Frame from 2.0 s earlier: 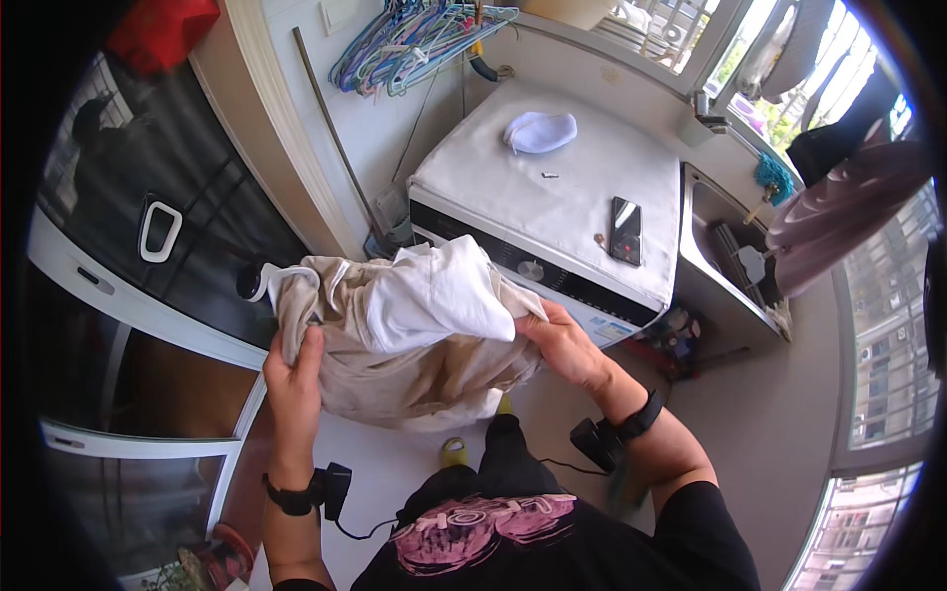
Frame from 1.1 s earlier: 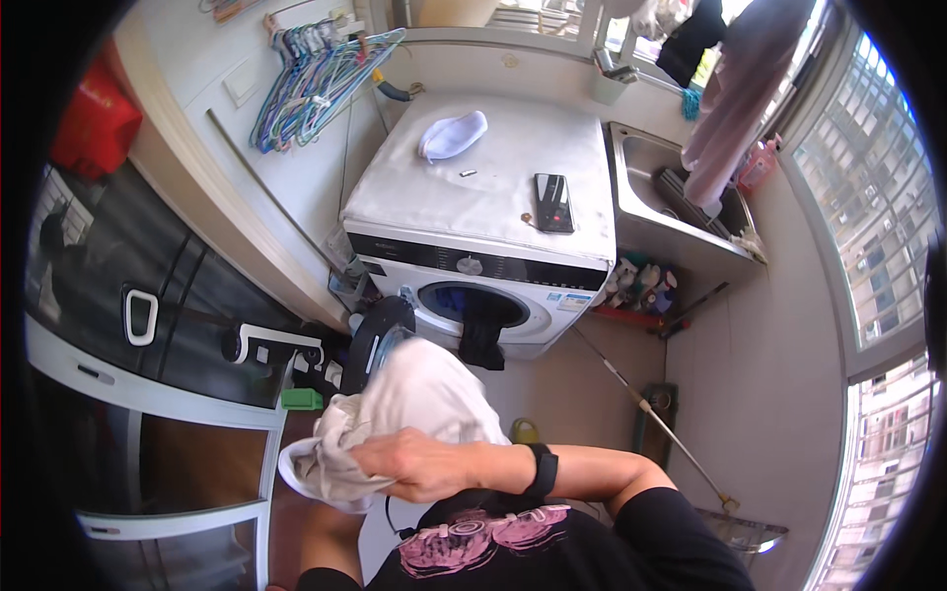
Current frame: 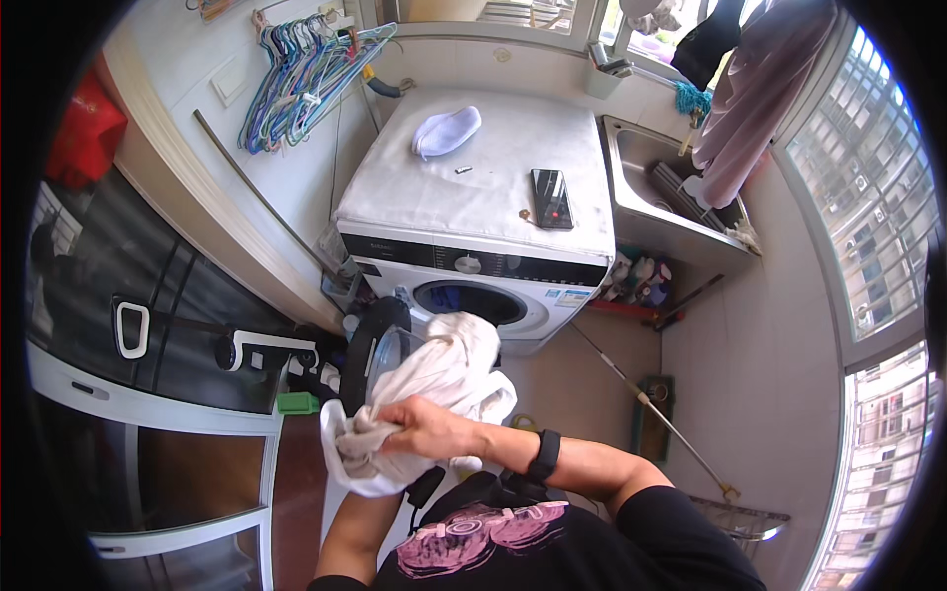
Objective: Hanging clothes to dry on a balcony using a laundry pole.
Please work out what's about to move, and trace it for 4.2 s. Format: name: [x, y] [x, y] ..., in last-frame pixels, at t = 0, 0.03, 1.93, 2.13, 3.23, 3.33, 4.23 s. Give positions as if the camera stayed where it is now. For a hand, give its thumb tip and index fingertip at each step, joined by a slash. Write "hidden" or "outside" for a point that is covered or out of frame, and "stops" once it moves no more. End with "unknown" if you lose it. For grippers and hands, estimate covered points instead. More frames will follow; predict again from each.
beige trousers: [422, 402] [422, 410] [496, 394] [548, 375] [652, 377] [671, 366] [558, 390]
laundry pole with yellow fork: [647, 402] [647, 402] [647, 402] [647, 402] [652, 410] [658, 406] [732, 279]
left hand: [396, 406]/[397, 383] [388, 414]/[390, 391] [475, 409]/[467, 364] [545, 405]/[520, 364] [676, 391]/[623, 338] [703, 380]/[643, 326] [530, 450]/[485, 424]
right hand: [382, 443]/[374, 433] [381, 455]/[372, 445] [680, 440]/[671, 447] [689, 469]/[679, 479] [676, 472]/[668, 473] [680, 472]/[676, 473] [765, 258]/[762, 260]

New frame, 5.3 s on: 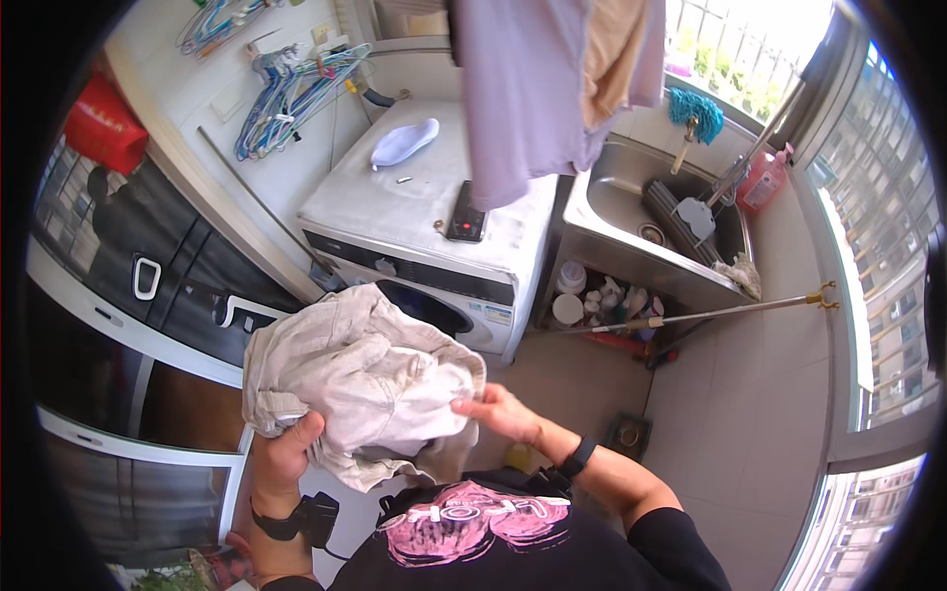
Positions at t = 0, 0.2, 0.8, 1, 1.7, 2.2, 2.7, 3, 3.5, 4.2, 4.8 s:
beige trousers: [363, 387] [355, 390] [275, 406] [226, 384] [219, 432] [249, 441] [243, 422] [247, 400] [202, 419] [199, 354] [176, 316]
left hand: [310, 411]/[297, 359] [276, 413]/[266, 379] [239, 376]/[245, 364] [144, 341]/[142, 309] [106, 402]/[101, 373] [189, 427]/[174, 395] [221, 392]/[227, 383] [212, 368]/[212, 380] [131, 372]/[141, 394] [137, 422]/[143, 421] [126, 398]/[137, 412]
right hand: [456, 399]/[447, 396] [451, 338]/[448, 327] [232, 359]/[251, 294] [298, 256]/[284, 220] [348, 387]/[345, 360] [212, 392]/[264, 411] [219, 389]/[240, 375] [271, 279]/[255, 262] [308, 391]/[297, 374] [278, 133]/[280, 137] outside

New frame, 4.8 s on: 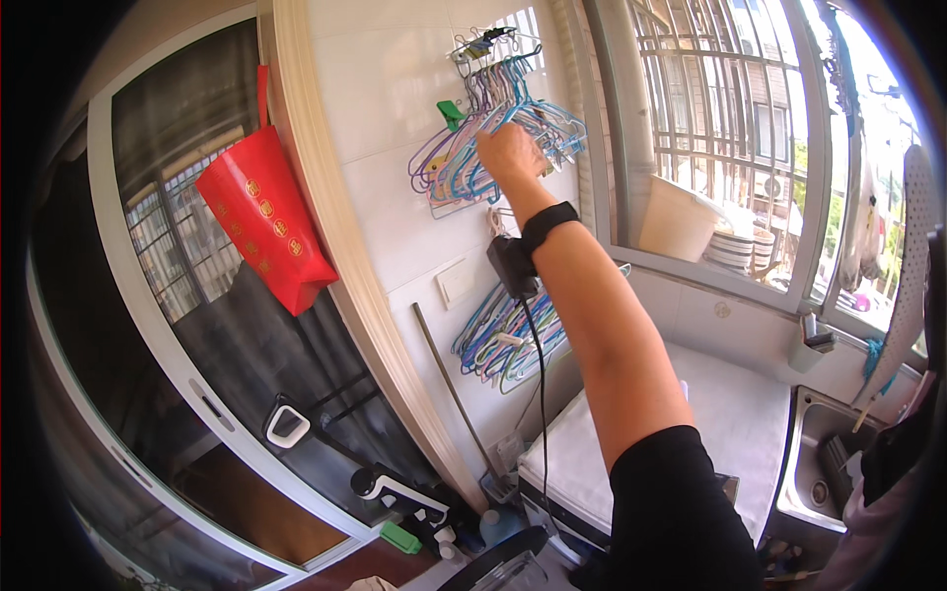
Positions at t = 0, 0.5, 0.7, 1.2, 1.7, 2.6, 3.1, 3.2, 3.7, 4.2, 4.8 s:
beige trousers: [373, 585] [379, 584] [379, 589] outside outside outside outside outside outside outside [346, 584]
blue wire hanger: hidden [538, 125] [539, 119] [588, 113] [604, 168] [580, 183] [548, 196] [547, 198] [536, 201] [545, 214] [545, 214]
blue wire hanger: hidden hidden hidden hidden hidden hidden hidden hidden [504, 144] [499, 132] [505, 125]
right hand: [483, 128]/[500, 136] [502, 148]/[509, 154] [514, 133]/[520, 143] [574, 130]/[579, 141] [599, 173]/[593, 177] [557, 221]/[554, 224] [528, 228]/[520, 234] [529, 230]/[521, 240] [562, 203]/[570, 213] [490, 144]/[500, 151] [484, 141]/[485, 152]

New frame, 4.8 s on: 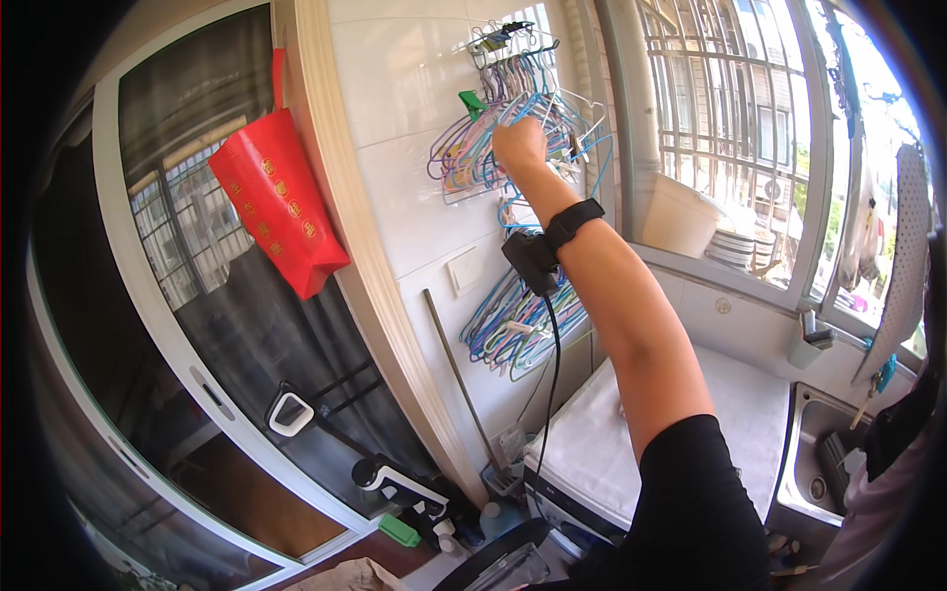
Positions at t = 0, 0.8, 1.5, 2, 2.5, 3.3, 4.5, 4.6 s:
beige trousers: [355, 578] outside outside outside hidden hidden outside outside
blue wire hanger: [521, 115] [436, 169] [538, 455] outside outside hidden outside outside
left hand: outside outside [233, 578]/[242, 590] outside outside unknown
right hand: [499, 131]/[499, 142] [427, 244]/[440, 218] [671, 551]/[655, 542] outside outside outside outside outside

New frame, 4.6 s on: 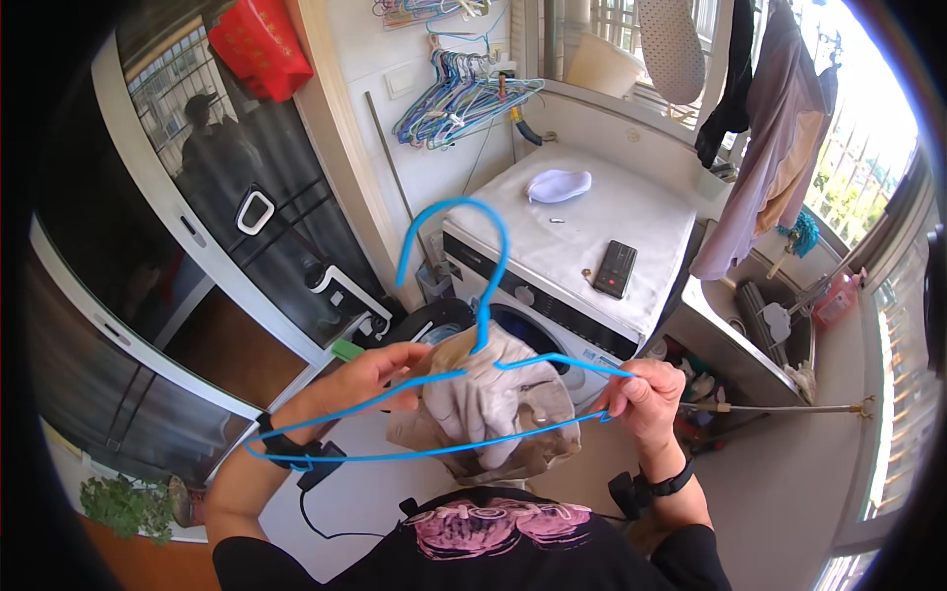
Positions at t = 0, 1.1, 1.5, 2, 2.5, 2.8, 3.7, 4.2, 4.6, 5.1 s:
beige trousers: [485, 411] [503, 343] [478, 333] [499, 362] [432, 317] [451, 324] [627, 363] [703, 378] [761, 359] [756, 370]
laundry pole with yellow fork: [747, 408] [747, 408] [747, 408] [747, 408] [747, 408] [747, 408] [770, 410] [778, 421] [791, 476] [693, 473]
blue wire hanger: [466, 392] [562, 310] [552, 276] [471, 289] [422, 250] [428, 247] [575, 298] [659, 331] [761, 327] [783, 348]
left hand: [420, 397]/[437, 346] [422, 309]/[422, 277] [380, 269]/[368, 243] [328, 291]/[329, 268] [281, 275]/[276, 251] [295, 273]/[291, 250] unknown
right hand: [630, 375]/[614, 388] [694, 351]/[687, 349] [602, 362]/[592, 341] [671, 329]/[673, 322] [557, 416]/[558, 404] [575, 414]/[577, 396] [753, 408]/[751, 419] [760, 418]/[757, 416] [723, 485]/[719, 480] [629, 524]/[635, 520]

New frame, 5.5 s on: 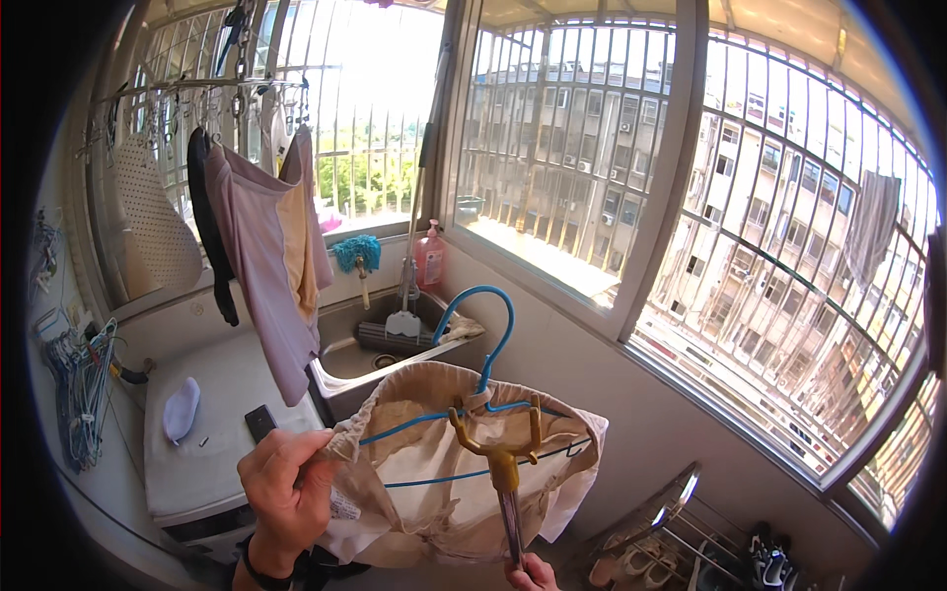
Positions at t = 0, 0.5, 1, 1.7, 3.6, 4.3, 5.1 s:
beige trousers: [466, 473] [613, 449] [811, 416] [853, 395] [816, 389] [814, 378] [810, 395]
laundry pole with yellow fork: [509, 510] [597, 494] [807, 492] [764, 342] hidden hidden [776, 473]
blue wire hanger: [471, 426] [612, 382] [891, 335] [911, 202] hidden hidden hidden
left hand: [337, 450]/[322, 433] [519, 431]/[497, 378] [593, 527]/[601, 493] [623, 566]/[608, 567] [798, 463]/[773, 478] [814, 481]/[790, 487] [829, 497]/[809, 488]
right hand: [515, 569]/[514, 566] [604, 580]/[599, 575] [707, 579]/[696, 572] [773, 498]/[793, 436] [888, 431]/[882, 469] unknown

